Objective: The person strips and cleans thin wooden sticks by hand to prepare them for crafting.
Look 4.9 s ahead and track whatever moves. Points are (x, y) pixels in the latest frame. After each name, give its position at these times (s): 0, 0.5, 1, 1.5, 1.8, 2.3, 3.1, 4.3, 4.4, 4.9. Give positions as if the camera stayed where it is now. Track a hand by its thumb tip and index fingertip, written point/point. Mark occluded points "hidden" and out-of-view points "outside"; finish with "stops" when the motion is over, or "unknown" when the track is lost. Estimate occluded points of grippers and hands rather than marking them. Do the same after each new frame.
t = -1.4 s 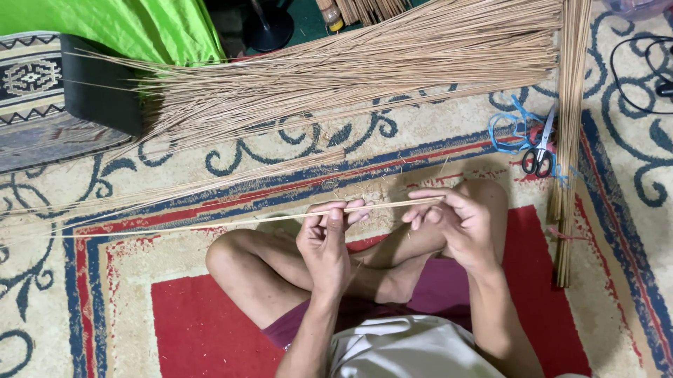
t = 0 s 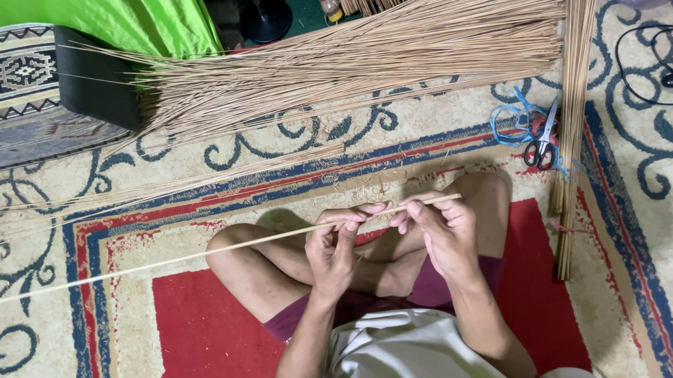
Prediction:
long thin wooden stick: (242, 245) (242, 235) (251, 244) (244, 240) (236, 242) (235, 256) (234, 236) (234, 230) (232, 230) (233, 237)
left hand: (359, 216)/(371, 220) (353, 215)/(366, 219) (356, 220)/(370, 221) (348, 217)/(362, 219) (344, 216)/(359, 219) (358, 222)/(372, 223) (353, 217)/(366, 221) (337, 214)/(350, 217) stops
right hand: (411, 202)/(399, 201) (413, 214)/(411, 197) (420, 215)/(419, 206) (442, 213)/(425, 194) (413, 219)/(424, 196) (409, 209)/(410, 212) (412, 207)/(410, 212) (445, 192)/(419, 200) (430, 208)/(431, 195) (412, 209)/(413, 209)

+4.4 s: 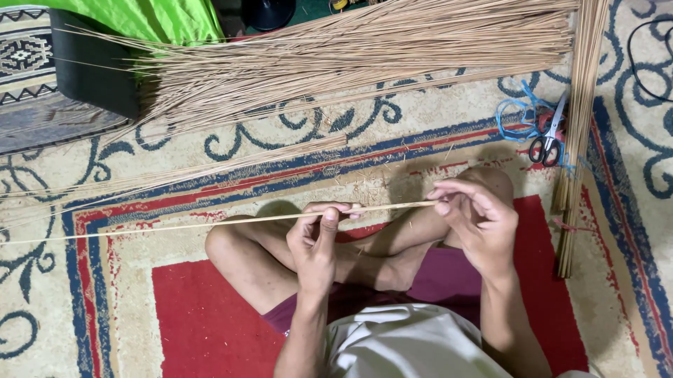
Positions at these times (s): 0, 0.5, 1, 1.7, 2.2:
right hand: (433, 203)/(435, 190) (416, 204)/(416, 204) (416, 206)/(414, 208) (422, 205)/(423, 202) (413, 214)/(411, 194)

